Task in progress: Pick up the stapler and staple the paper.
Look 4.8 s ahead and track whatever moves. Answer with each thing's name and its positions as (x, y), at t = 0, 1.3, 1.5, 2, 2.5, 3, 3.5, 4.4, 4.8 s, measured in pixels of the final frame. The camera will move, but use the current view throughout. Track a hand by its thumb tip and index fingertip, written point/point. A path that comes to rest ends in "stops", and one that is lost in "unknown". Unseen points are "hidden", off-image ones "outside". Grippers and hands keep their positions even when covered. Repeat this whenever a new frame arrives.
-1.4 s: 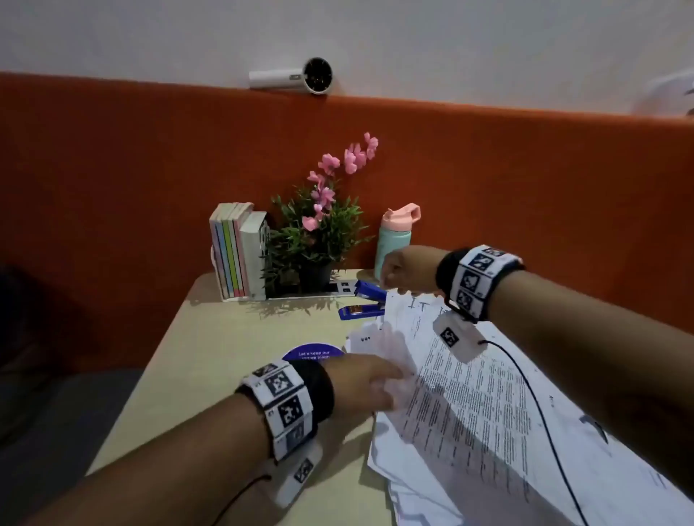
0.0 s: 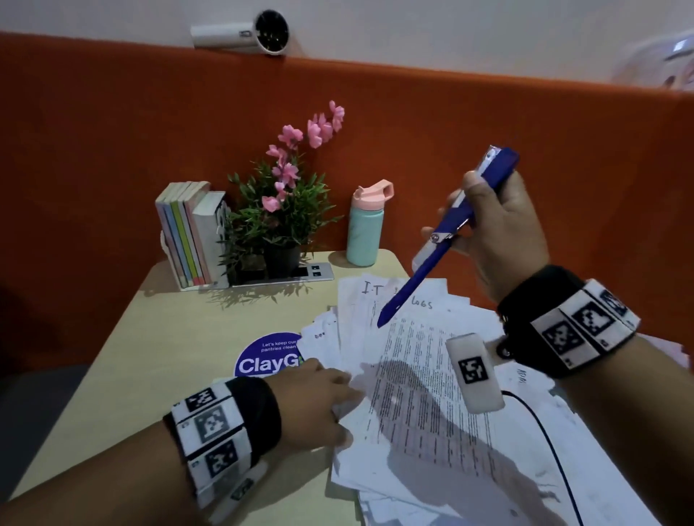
blue stapler: (450, 230) (367, 364) (355, 318) (415, 349) (420, 372) (413, 377) (432, 393) (441, 404) (426, 385)
sheets headed "IT Logs": (439, 396) (439, 396) (439, 396) (439, 396) (439, 396) (439, 396) (411, 397) (405, 447) (402, 443)
left hand: (350, 436)/(364, 394) (345, 373)/(368, 325) (337, 336)/(332, 301) (429, 387)/(416, 334) (408, 282)/(401, 297) (401, 310)/(391, 319) (382, 311)/(363, 293) (346, 355)/(349, 321) (350, 353)/(364, 327)
right hand: (470, 177)/(464, 172) (350, 348)/(348, 342) (418, 286)/(422, 275) (404, 321)/(398, 326) (398, 327)/(388, 342) (395, 346)/(395, 301) (415, 349)/(403, 326) (401, 370)/(389, 341) (382, 353)/(364, 340)

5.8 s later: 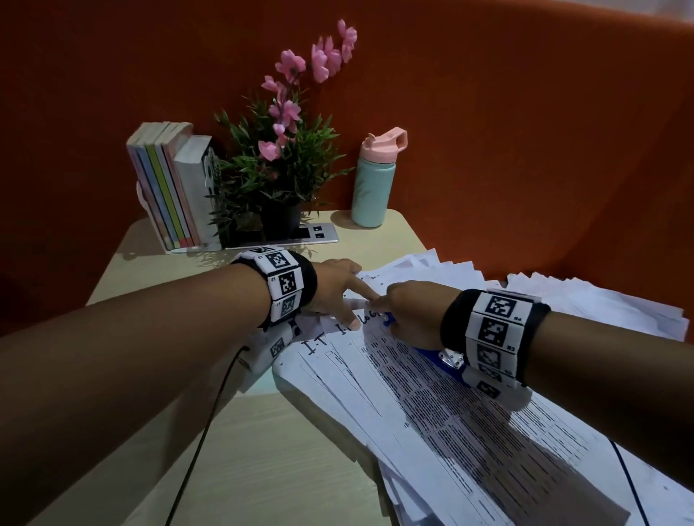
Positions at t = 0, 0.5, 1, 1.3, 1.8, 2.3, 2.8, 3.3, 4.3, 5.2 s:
blue stapler: (437, 356) (433, 351) (450, 353) (448, 355) (462, 377) (453, 392) (451, 379) (434, 366) (421, 363) (429, 362)
sheets headed "IT Logs": (439, 407) (440, 406) (432, 417) (432, 410) (422, 360) (409, 369) (399, 405) stops
left hand: (357, 324)/(377, 296) (357, 322)/(371, 298) (353, 311)/(294, 336) (343, 326)/(325, 307) (369, 250)/(366, 215) (365, 338)/(358, 320) (349, 348)/(364, 256) (347, 354)/(367, 317) (347, 355)/(365, 317) (346, 355)/(364, 322)
right hand: (387, 319)/(359, 299) (375, 312)/(350, 298) (418, 311)/(395, 291) (415, 317)/(399, 291) (415, 340)/(392, 311) (407, 348)/(385, 323) (407, 360)/(369, 339) (389, 348)/(354, 330) (376, 346)/(342, 330) (373, 339)/(342, 320)

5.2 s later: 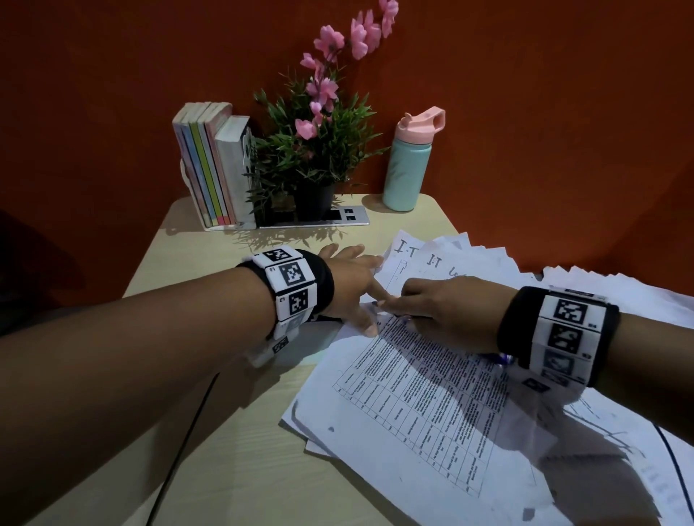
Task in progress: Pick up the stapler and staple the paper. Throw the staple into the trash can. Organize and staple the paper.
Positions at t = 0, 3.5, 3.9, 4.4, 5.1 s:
blue stapler: (461, 345) hidden (419, 357) (461, 333) (475, 334)
sheets headed "IT Logs": (425, 385) (432, 365) (418, 378) (417, 382) (411, 378)

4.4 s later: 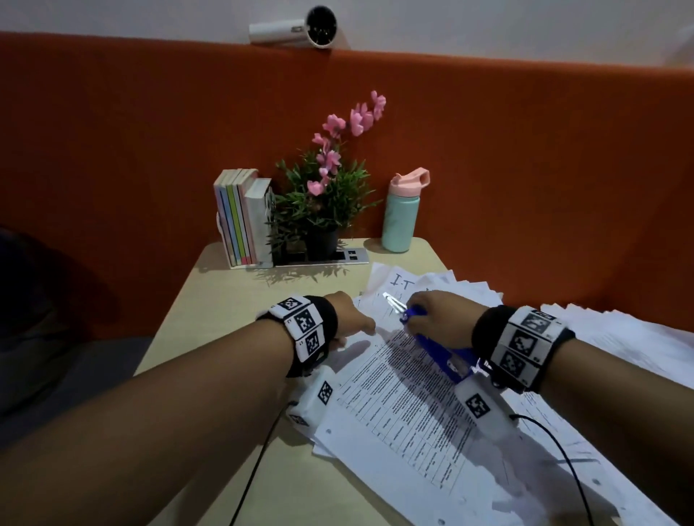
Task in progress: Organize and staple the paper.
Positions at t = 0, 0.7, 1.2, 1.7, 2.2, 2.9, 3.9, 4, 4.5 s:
blue stapler: (436, 344) (449, 346) (451, 340) (427, 350) stops
sheets headed "IT Logs": (412, 401) (407, 400) (316, 363) (312, 358) (324, 355) (324, 332) (316, 335) (316, 335) (322, 340)
left hand: (374, 329)/(352, 329) (397, 336)/(384, 310) (273, 325)/(279, 293) (273, 317)/(280, 284) (298, 300)/(299, 270) (289, 228)/(309, 227) (286, 216)/(292, 231) (285, 219)/(293, 241) (290, 225)/(303, 235)
right hand: (405, 322)/(412, 322) (423, 305)/(423, 318) (428, 319)/(431, 319) (354, 231)/(362, 229) (335, 233)/(337, 233) (320, 202)/(325, 206) (283, 195)/(289, 201) (283, 197)/(288, 200) (287, 207)/(280, 206)

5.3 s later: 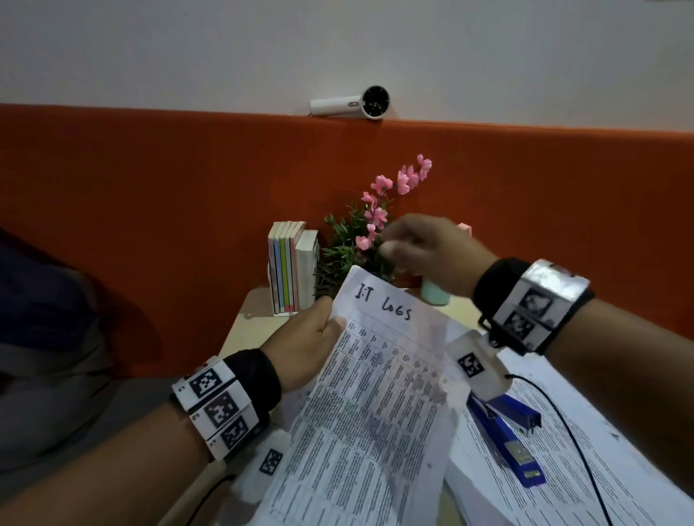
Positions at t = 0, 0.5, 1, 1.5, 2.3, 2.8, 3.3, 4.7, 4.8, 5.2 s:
blue stapler: (504, 432) (499, 438) (498, 248) (383, 256) (417, 238) (456, 391) (461, 410) (547, 408) (547, 411) (545, 422)
sheets headed "IT Logs": (363, 407) (346, 419) (350, 410) (358, 428) (364, 419) (284, 413) (284, 410) (292, 418) stops
sheets headed "Admin": (548, 456) (548, 456) (548, 456) (548, 456) (548, 456) (548, 456) (548, 456) (512, 433) (508, 435) (519, 467)
left hand: (348, 310)/(336, 321) (323, 315)/(319, 323) (326, 313)/(322, 326) (355, 327)/(345, 344) (341, 323)/(333, 338) (235, 349)/(232, 355) (279, 372)/(250, 346) (419, 345)/(415, 353) (418, 334)/(417, 337) (420, 389)/(420, 364)
right hand: (385, 242)/(383, 246) (469, 417)/(494, 411) (488, 227)/(489, 227) (403, 198)/(385, 236) (449, 181)/(423, 207) (435, 347)/(458, 370) (455, 370)/(468, 391) (501, 362)/(508, 378) (501, 365)/(502, 375) (486, 375)/(466, 338)

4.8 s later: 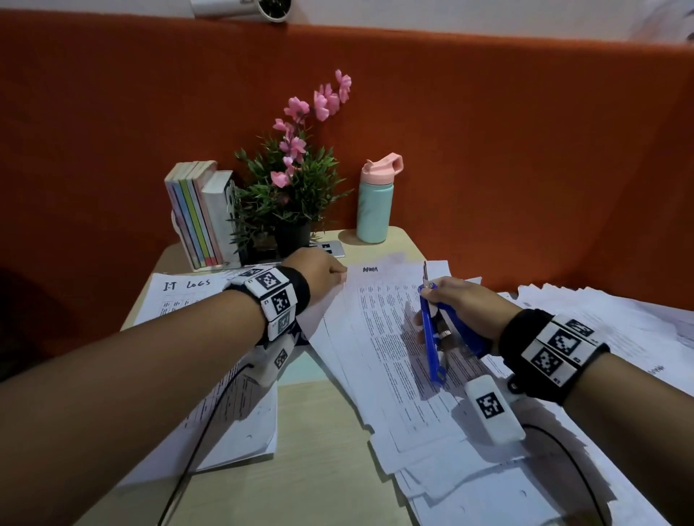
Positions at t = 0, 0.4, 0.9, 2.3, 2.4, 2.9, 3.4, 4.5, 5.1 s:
blue stapler: (441, 331) (438, 337) (456, 371) (424, 355) (420, 352) (416, 349) (463, 370) (431, 379) (408, 390)
sheets headed "Admin": (403, 360) (417, 389) (438, 418) (423, 419) (419, 419) (419, 419) (435, 418) (421, 383) (411, 386)
left hand: (343, 272)/(345, 276) (345, 327)/(347, 303) (365, 341)/(382, 319) (371, 330)/(372, 298) (364, 325)/(369, 296) (354, 306)/(349, 309) (333, 371)/(327, 370) (350, 357)/(357, 356) (354, 360)/(354, 358)
right hand: (422, 293)/(425, 303) (405, 304)/(387, 270) (415, 351)/(389, 336) (385, 342)/(364, 285) (383, 334)/(369, 272) (376, 330)/(365, 276) (424, 345)/(415, 329) (397, 384)/(362, 371) (385, 388)/(349, 386)

